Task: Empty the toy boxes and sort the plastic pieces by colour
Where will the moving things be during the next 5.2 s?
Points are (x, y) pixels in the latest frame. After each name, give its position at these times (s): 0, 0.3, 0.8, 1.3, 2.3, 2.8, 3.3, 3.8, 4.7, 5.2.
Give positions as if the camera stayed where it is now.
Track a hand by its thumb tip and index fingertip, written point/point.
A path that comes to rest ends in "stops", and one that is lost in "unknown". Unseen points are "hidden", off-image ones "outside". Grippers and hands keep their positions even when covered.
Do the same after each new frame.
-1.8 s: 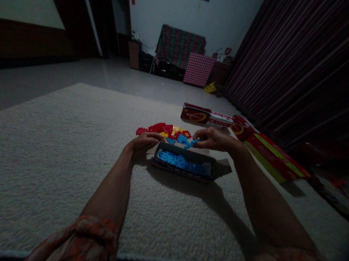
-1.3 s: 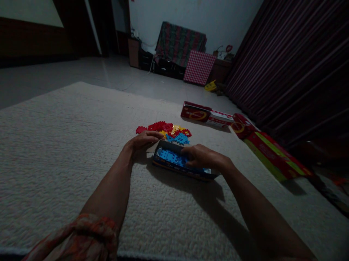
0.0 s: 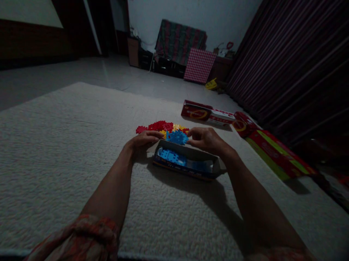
few blue plastic frame pieces: hidden hidden (196, 166) (201, 154) (191, 128) stops
right hand: (188, 142)/(186, 138) (202, 165)/(192, 164) (203, 169)/(193, 164) (207, 152)/(202, 151) (184, 160)/(183, 165) (172, 160)/(177, 164) (173, 160)/(168, 151) (174, 163)/(171, 156) (183, 159)/(177, 158) (186, 170)/(182, 167)

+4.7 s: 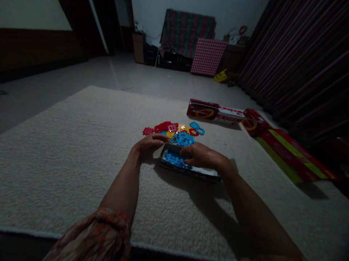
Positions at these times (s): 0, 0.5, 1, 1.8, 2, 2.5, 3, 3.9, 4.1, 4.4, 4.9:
blue cardboard box: (190, 163) (190, 163) (190, 163) (190, 163) (190, 163) (190, 163) (190, 163) (190, 163) (190, 163) (195, 164) (195, 169)
handful of blue plastic pieces: (172, 158) (172, 158) (172, 158) (172, 158) (172, 158) (172, 158) (173, 158) (173, 136) (173, 136) hidden hidden
left hand: (164, 144)/(168, 140) (163, 144)/(167, 139) (163, 144)/(167, 139) (163, 144)/(167, 139) (164, 144)/(168, 140) (164, 145)/(169, 140) (164, 145)/(168, 140) (160, 132)/(162, 132) (159, 139)/(160, 135) (169, 151)/(169, 146) (174, 155)/(171, 147)
right hand: (188, 161)/(182, 160) (191, 171)/(187, 168) (193, 168)/(192, 169) (185, 161)/(186, 167) (181, 162)/(183, 168) (176, 160)/(180, 168) (176, 158)/(181, 167) (221, 136)/(217, 132) (246, 154)/(243, 149) unknown

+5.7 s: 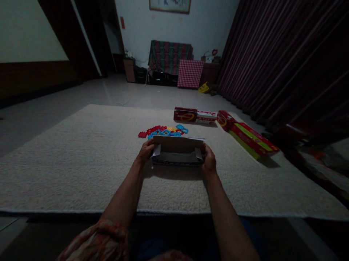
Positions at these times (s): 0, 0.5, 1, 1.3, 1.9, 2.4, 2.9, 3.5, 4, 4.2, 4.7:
blue cardboard box: (178, 152) (176, 154) (176, 154) (176, 153) (175, 154) (176, 154) (175, 155) (177, 155) (181, 144) (180, 137) (158, 113)
left hand: (159, 145)/(160, 139) (153, 146)/(157, 139) (160, 146)/(162, 145) (161, 143)/(162, 144) (162, 148)/(162, 146) (161, 151)/(163, 147) (161, 151)/(162, 148) (162, 152)/(163, 148) (166, 150)/(168, 139) (165, 139)/(168, 131) (150, 115)/(151, 110)

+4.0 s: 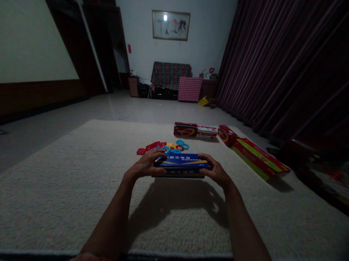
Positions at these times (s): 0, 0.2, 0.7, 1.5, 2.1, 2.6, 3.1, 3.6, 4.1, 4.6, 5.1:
blue cardboard box: (181, 164) (180, 156) (158, 129) stops
red and green cardboard box: (259, 158) (259, 158) (259, 158) (259, 158) (259, 158) (259, 158) (259, 158) (256, 157) (234, 161) (186, 175) (186, 178)
left hand: (165, 171)/(167, 159) (163, 159)/(167, 149) (150, 131)/(151, 126) (151, 130)/(153, 127) (153, 127)/(155, 122) (171, 148)/(176, 146) (176, 151)/(181, 149) (174, 149)/(179, 148) (176, 156)/(182, 153) (163, 161)/(164, 158) (168, 176)/(167, 165)
right hand: (199, 170)/(198, 157) (197, 160)/(195, 149) (195, 143)/(196, 141) (187, 147)/(184, 146) (186, 148)/(183, 147) (186, 151)/(182, 150) (220, 150)/(218, 145) (244, 155)/(259, 151) (231, 163)/(233, 149) (189, 183)/(181, 166) (196, 180)/(190, 169)

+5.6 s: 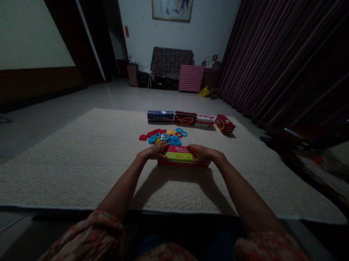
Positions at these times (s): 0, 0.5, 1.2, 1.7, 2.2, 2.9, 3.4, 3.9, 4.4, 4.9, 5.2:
left hand: (166, 159)/(171, 147) (166, 158)/(170, 150) (166, 140)/(167, 142) (164, 129)/(163, 138) (163, 140)/(164, 128) (166, 147)/(167, 145) (164, 145)/(163, 147) stops
right hand: (195, 162)/(186, 150) (199, 160)/(189, 150) (199, 146)/(198, 141) (205, 132)/(201, 136) (202, 142)/(204, 134) (197, 150)/(196, 149) (194, 148)/(193, 148) (192, 157)/(191, 156) (187, 162)/(184, 155) stops

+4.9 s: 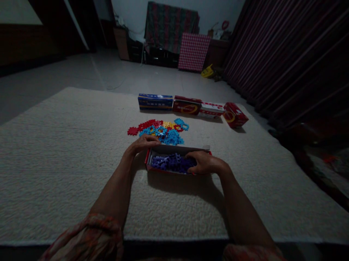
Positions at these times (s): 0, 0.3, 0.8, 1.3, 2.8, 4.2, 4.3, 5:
bunch of purple plastic pieces: (189, 164) (190, 164) (197, 151) (168, 133) (165, 137) stops
bunch of purple plastic pieces: (174, 162) (174, 162) (174, 162) (174, 162) (177, 161) (180, 153) (181, 151) (171, 127)
left hand: (160, 144)/(159, 146) (159, 144)/(159, 146) (159, 145)/(159, 145) (160, 144)/(160, 145) (159, 144)/(160, 145) (159, 143)/(159, 145) (159, 141)/(159, 146) (151, 143)/(152, 142)
right hand: (189, 171)/(184, 159) (191, 171)/(184, 161) (196, 156)/(190, 149) (167, 127)/(166, 119) (182, 167)/(181, 160) (180, 161)/(180, 152) (181, 158)/(182, 150) (170, 126)/(172, 122)

